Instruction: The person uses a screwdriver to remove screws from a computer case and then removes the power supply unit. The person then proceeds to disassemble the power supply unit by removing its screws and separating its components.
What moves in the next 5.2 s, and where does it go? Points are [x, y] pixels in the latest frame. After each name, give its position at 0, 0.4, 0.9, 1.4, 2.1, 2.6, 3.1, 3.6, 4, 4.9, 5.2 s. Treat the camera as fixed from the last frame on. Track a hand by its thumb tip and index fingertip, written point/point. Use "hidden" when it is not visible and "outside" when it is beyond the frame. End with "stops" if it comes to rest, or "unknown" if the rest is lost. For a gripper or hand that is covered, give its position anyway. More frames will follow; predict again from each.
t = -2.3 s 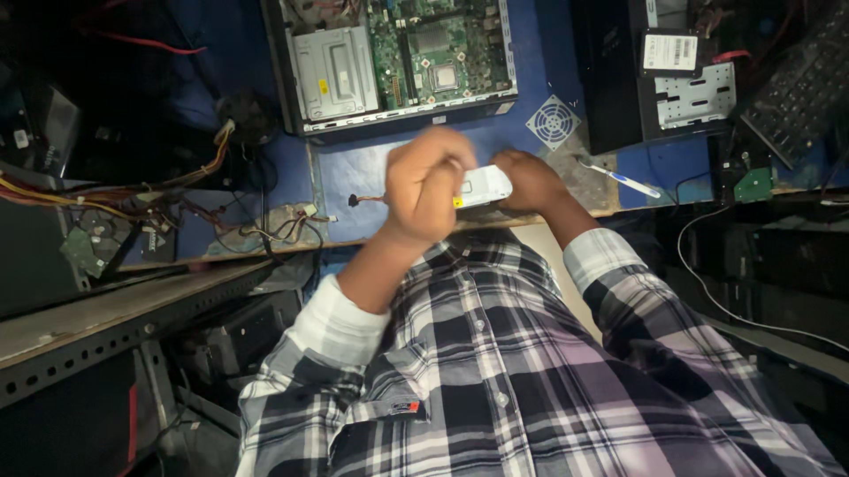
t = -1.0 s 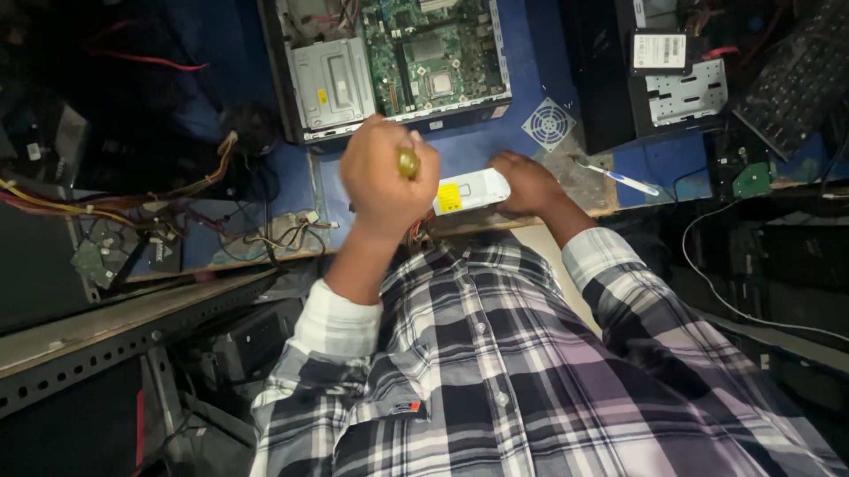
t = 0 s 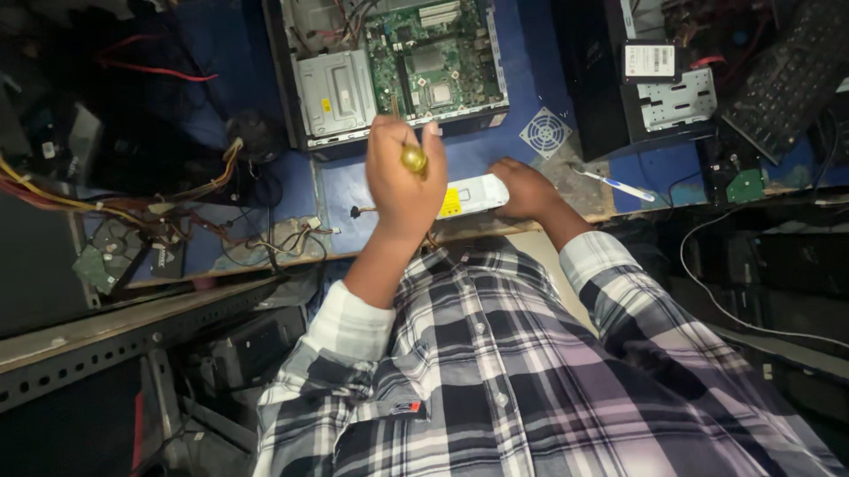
yellow-handled screwdriver: [415, 162] [434, 148] [432, 183] [429, 151] [429, 172] [439, 172] [417, 152] [425, 172] [435, 166] [404, 184] [405, 189]
left hand: [444, 130]/[416, 144] [434, 160]/[452, 135] [461, 153]/[434, 155] [435, 167]/[446, 141] [467, 167]/[451, 161] [464, 174]/[433, 162] [422, 165]/[431, 142] [452, 167]/[442, 161] [445, 181]/[445, 154] [432, 186]/[417, 167] [425, 186]/[408, 170]
right hand: [498, 211]/[490, 180] [496, 209]/[490, 178] [497, 211]/[490, 178] [496, 208]/[488, 176] [502, 210]/[491, 171] [501, 210]/[494, 175] [501, 209]/[492, 176] [504, 211]/[495, 175] [502, 211]/[495, 178] [488, 215]/[485, 157] [467, 217]/[464, 182]

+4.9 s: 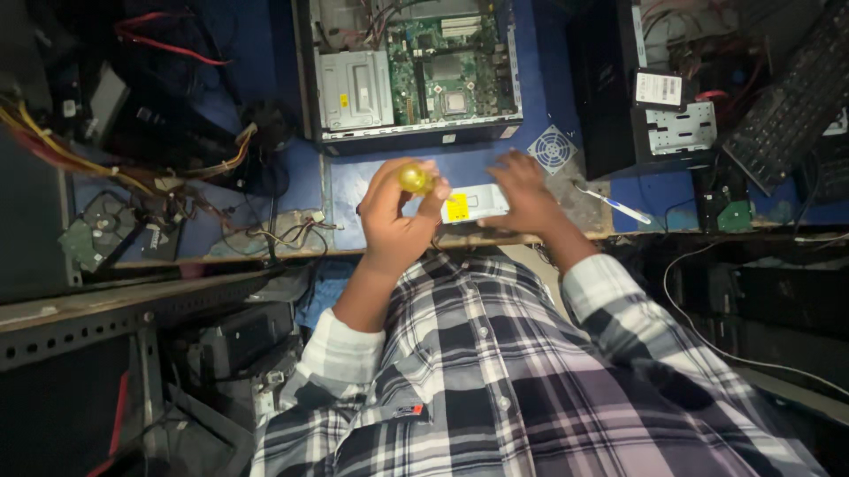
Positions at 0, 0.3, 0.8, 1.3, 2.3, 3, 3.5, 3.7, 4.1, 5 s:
yellow-handled screwdriver: [417, 182] [417, 186] [405, 188] [371, 191] [374, 209] [358, 213] [356, 218] [358, 219] [421, 178] [606, 147]
left hand: [443, 186]/[430, 166] [437, 185]/[422, 168] [413, 186]/[398, 167] [365, 183]/[355, 169] [358, 198]/[351, 193] [339, 208]/[333, 202] [337, 215]/[330, 208] [340, 215]/[333, 208] [422, 172]/[412, 163] [577, 165]/[590, 144]
right hand: [485, 224]/[488, 167] [466, 223]/[465, 189] [475, 211]/[470, 203] [526, 187]/[515, 178] [530, 118]/[523, 113] [533, 117]/[531, 114] [542, 94]/[539, 93] [531, 138]/[535, 134] [522, 151]/[516, 142] [591, 146]/[601, 107]

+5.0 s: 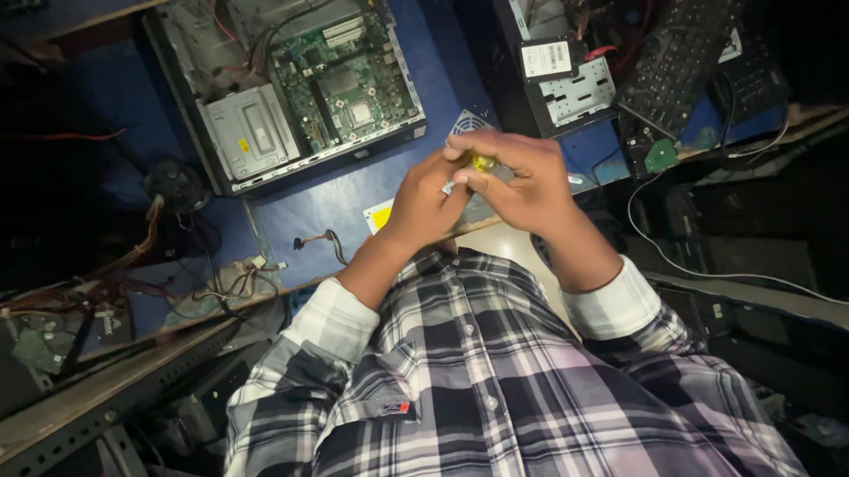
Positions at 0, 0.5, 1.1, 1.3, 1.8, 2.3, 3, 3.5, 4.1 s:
yellow-handled screwdriver: [480, 164] [480, 167] [479, 173] [477, 176] [471, 182] [455, 180] [472, 166] [465, 176] [485, 169]
left hand: [467, 180]/[473, 158] [466, 181]/[473, 160] [467, 186]/[478, 176] [472, 194]/[486, 174] [453, 207]/[457, 165] [405, 228]/[396, 192] [408, 238]/[397, 199] [461, 201]/[458, 155] [500, 195]/[505, 150]
right hand: [458, 175]/[453, 137] [460, 174]/[454, 140] [461, 180]/[449, 159] [471, 185]/[454, 174] [484, 171]/[473, 167] [492, 163]/[494, 173] [509, 172]/[498, 131] [480, 187]/[465, 166] [508, 186]/[487, 153]

